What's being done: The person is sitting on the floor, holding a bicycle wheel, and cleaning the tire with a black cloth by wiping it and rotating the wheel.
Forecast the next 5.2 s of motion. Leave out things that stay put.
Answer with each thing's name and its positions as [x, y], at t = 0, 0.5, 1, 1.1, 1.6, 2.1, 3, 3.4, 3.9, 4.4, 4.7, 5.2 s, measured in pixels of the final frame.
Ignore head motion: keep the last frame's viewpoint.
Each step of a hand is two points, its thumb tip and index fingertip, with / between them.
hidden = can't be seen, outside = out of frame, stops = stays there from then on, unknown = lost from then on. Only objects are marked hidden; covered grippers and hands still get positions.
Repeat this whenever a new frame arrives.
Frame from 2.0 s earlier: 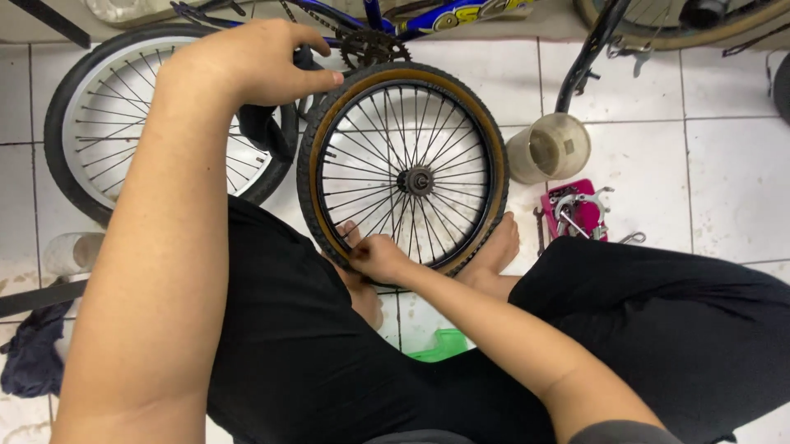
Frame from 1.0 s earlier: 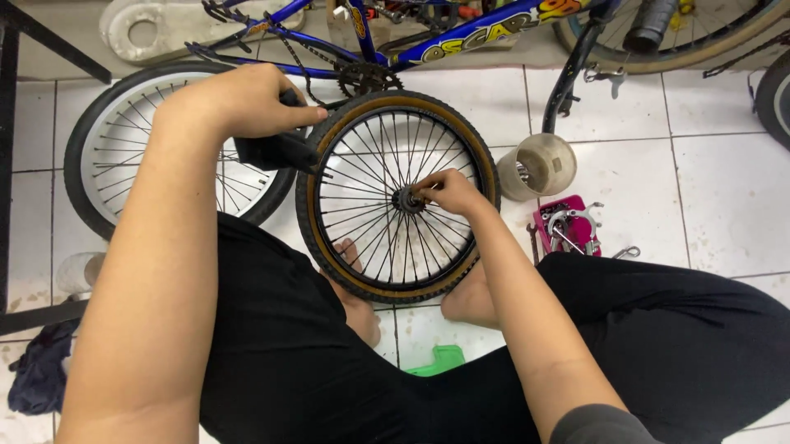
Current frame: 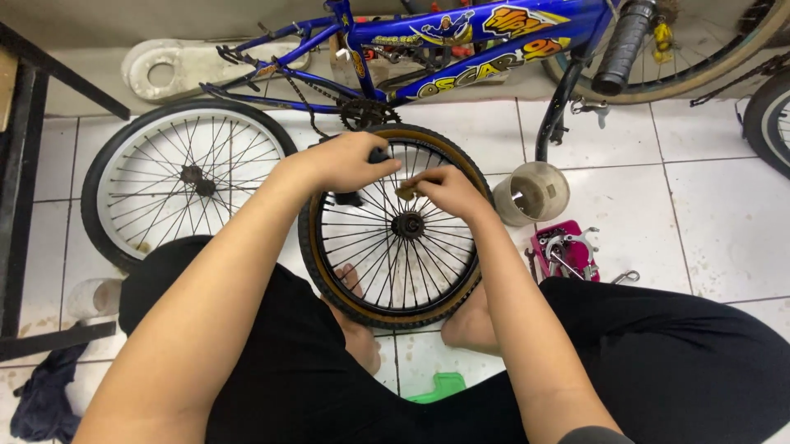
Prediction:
black cloth: [352, 187] [410, 164] [452, 146] [459, 135] [469, 118] [459, 113] [448, 112] [443, 115] [432, 118] [436, 121] [425, 119] [421, 124]
small brownish sponge: [406, 190] [413, 168] [422, 140] [412, 155] hidden hidden hidden hidden hidden hidden [415, 213] hidden
left hand: [396, 163]/[379, 174] [405, 154]/[410, 99] [411, 149]/[422, 131] [405, 161]/[399, 151] [404, 220]/[405, 222] [398, 227]/[402, 228] [405, 232]/[407, 234] [400, 216]/[401, 216] [399, 218]/[403, 220] [405, 229]/[405, 227] [408, 219]/[415, 216] [395, 231]/[397, 233]
right hand: [420, 187]/[408, 185] [418, 176]/[414, 172] [442, 132]/[438, 134] [449, 131]/[442, 128] [463, 124]/[449, 110] [447, 125]/[438, 111] [437, 133]/[426, 117] [430, 139]/[419, 122] [418, 138]/[410, 124] [422, 139]/[414, 127] [414, 143]/[404, 128] [408, 143]/[400, 130]

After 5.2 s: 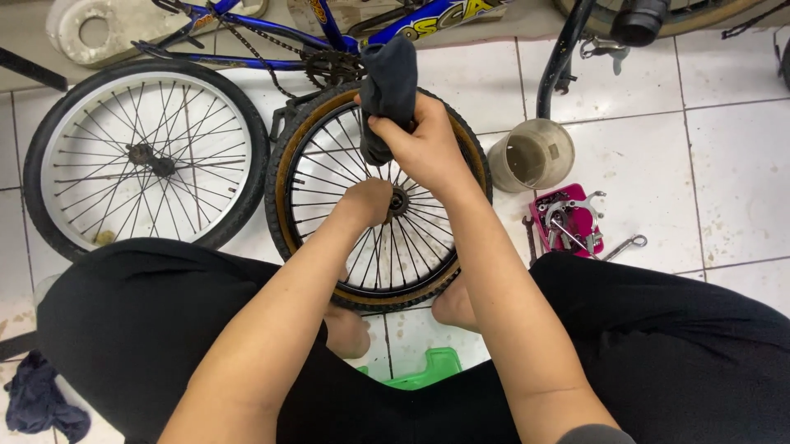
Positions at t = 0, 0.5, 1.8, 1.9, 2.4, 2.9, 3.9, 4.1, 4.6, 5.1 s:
black-rimmed bicycle wheel with tan sidewall: [379, 196] [379, 196] [379, 196] [379, 196] [379, 196] [379, 196] [387, 216] [378, 216] stops
black cloth: [388, 94] [389, 94] [395, 94] [398, 96] [401, 95] [405, 185] [376, 171] [381, 162] [401, 147] [385, 130]
left hand: [378, 208]/[380, 210] [383, 194]/[386, 193] [395, 210]/[400, 204] [395, 209]/[400, 202] [382, 216]/[390, 200] [255, 85]/[266, 55] [251, 139]/[277, 126] [264, 122]/[293, 103] [287, 113]/[315, 108] [278, 106]/[301, 80]
right hand: [372, 120]/[362, 102] [377, 117]/[366, 100] [382, 119]/[371, 102] [384, 120]/[375, 103] [391, 122]/[381, 96] [401, 175]/[409, 141] [386, 176]/[401, 173] [380, 157]/[395, 158] [434, 113]/[432, 118] [383, 130]/[389, 105]

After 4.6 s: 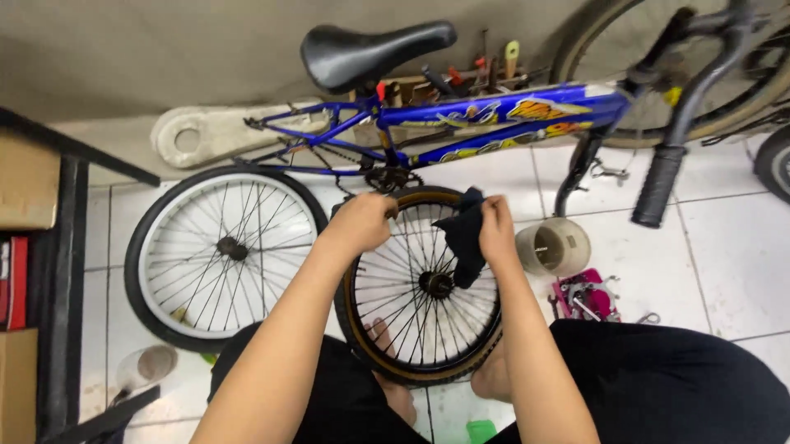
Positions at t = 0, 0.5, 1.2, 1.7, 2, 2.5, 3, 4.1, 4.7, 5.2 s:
black-rimmed bicycle wheel with tan sidewall: [427, 285] [432, 283] [430, 275] [434, 281] [434, 281] [438, 279] [430, 274] [420, 268] stops
black cloth: [464, 237] [442, 217] [429, 248] [404, 259] [404, 259] [408, 257] [414, 236] [443, 215] [449, 228] [398, 263]
small brownish sponge: hidden hidden hidden [407, 243] [556, 233] hidden hidden hidden hidden hidden
left hand: [377, 216]/[396, 209] [366, 208]/[381, 185] [364, 211]/[381, 188] [413, 239]/[394, 236] [374, 238]/[359, 216] [391, 221]/[377, 190] [380, 210]/[369, 178] [390, 218]/[387, 184] [400, 214]/[392, 181] [393, 209]/[386, 180]
right hand: [485, 205]/[481, 206] [433, 212]/[437, 190] [375, 264]/[359, 244] [404, 247]/[405, 234] [552, 218]/[537, 226] [394, 263]/[391, 253] [426, 213]/[427, 207] [411, 218]/[410, 210] [402, 210]/[405, 202] [349, 284]/[348, 279]

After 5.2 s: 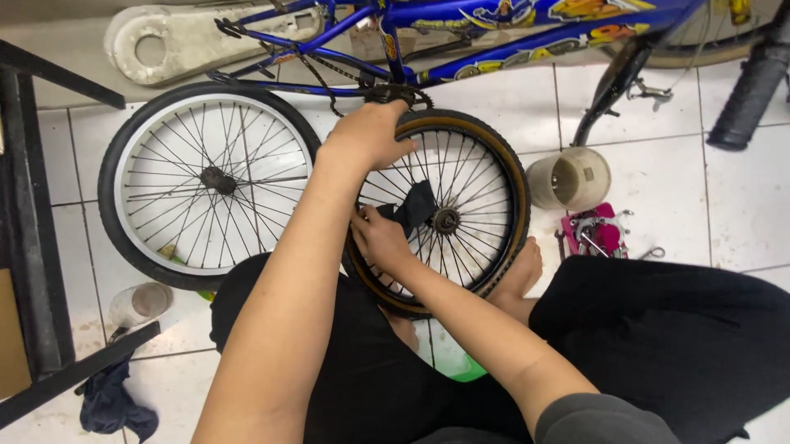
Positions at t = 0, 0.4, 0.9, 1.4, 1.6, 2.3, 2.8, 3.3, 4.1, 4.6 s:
black cloth: [412, 207] [417, 254] [429, 234] [418, 261] [441, 279] [491, 293] [373, 259] [385, 271] [406, 283] [421, 280]
left hand: [408, 146]/[399, 111] [400, 153]/[389, 119] [396, 152]/[387, 115] [395, 155]/[383, 112] [389, 156]/[378, 123] [513, 230]/[505, 231] [388, 288]/[395, 273] [403, 308]/[412, 302] [436, 301]/[432, 299] [457, 290]/[454, 288]
right hand: [354, 227]/[352, 222] [381, 281]/[372, 271] [370, 191]/[372, 168] [388, 298]/[375, 275] [429, 327]/[414, 301] [490, 266]/[485, 248] [590, 270]/[558, 229] [593, 276]/[559, 236] [618, 255]/[601, 219] [632, 248]/[613, 207]

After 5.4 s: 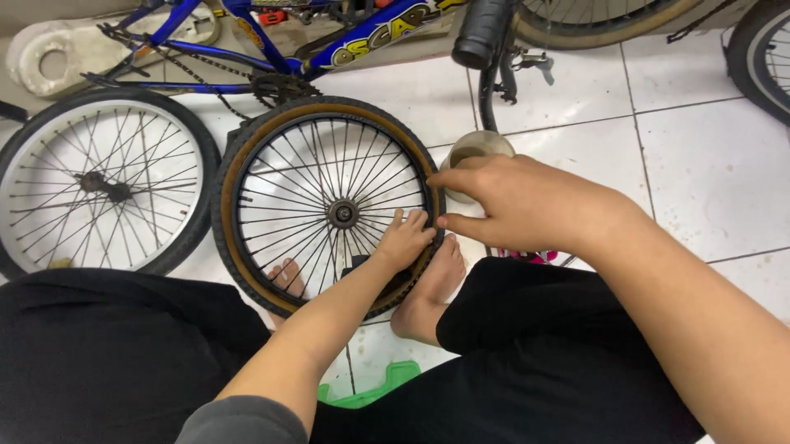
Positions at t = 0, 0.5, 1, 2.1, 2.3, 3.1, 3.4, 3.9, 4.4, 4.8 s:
black cloth: [370, 271] [400, 240] [391, 179] [390, 182] [396, 203] [391, 278] [363, 236] [405, 277] [415, 238] [407, 227]
left hand: [422, 238]/[424, 233] [422, 183]/[415, 176] [379, 123]/[374, 116] [423, 195]/[419, 192] [427, 235]/[421, 235] [412, 271]/[403, 263] [353, 210]/[352, 200] [244, 123]/[215, 96] [250, 175]/[231, 154] [264, 163]/[246, 138]
right hand: [449, 222]/[438, 185] [449, 225]/[443, 192] [436, 229]/[423, 192] [436, 233]/[412, 190] [434, 232]/[421, 188] [405, 233]/[416, 199] [329, 230]/[331, 178] [384, 257]/[362, 245] [389, 230]/[375, 221] [386, 236]/[378, 224]

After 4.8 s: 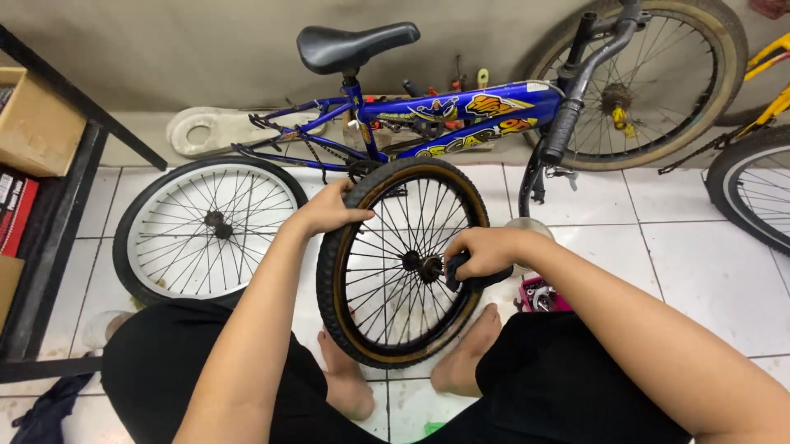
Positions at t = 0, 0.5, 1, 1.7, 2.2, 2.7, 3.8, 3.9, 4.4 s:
black-rimmed bicycle wheel with tan sidewall: [404, 263] [384, 227] [374, 217] [375, 200] [393, 226] [389, 227] [381, 218] [377, 217] [374, 210]
black cloth: [475, 274] [485, 284] [473, 271] [440, 290] [445, 279] [447, 296] [418, 213] [417, 206] [402, 223]
left hand: [370, 218]/[355, 202] [382, 173]/[370, 147] [381, 176]/[365, 132] [391, 165]/[380, 121] [399, 181]/[384, 145] [392, 178]/[372, 156] [364, 181]/[371, 139] [357, 183]/[362, 136] [377, 147]/[358, 130]
right hand: [461, 277]/[450, 272] [460, 262]/[452, 255] [462, 264]/[459, 252] [452, 276]/[450, 274] [451, 279]/[456, 274] [435, 264]/[436, 265] [372, 196]/[378, 170] [369, 194]/[370, 172] [408, 170]/[418, 145]

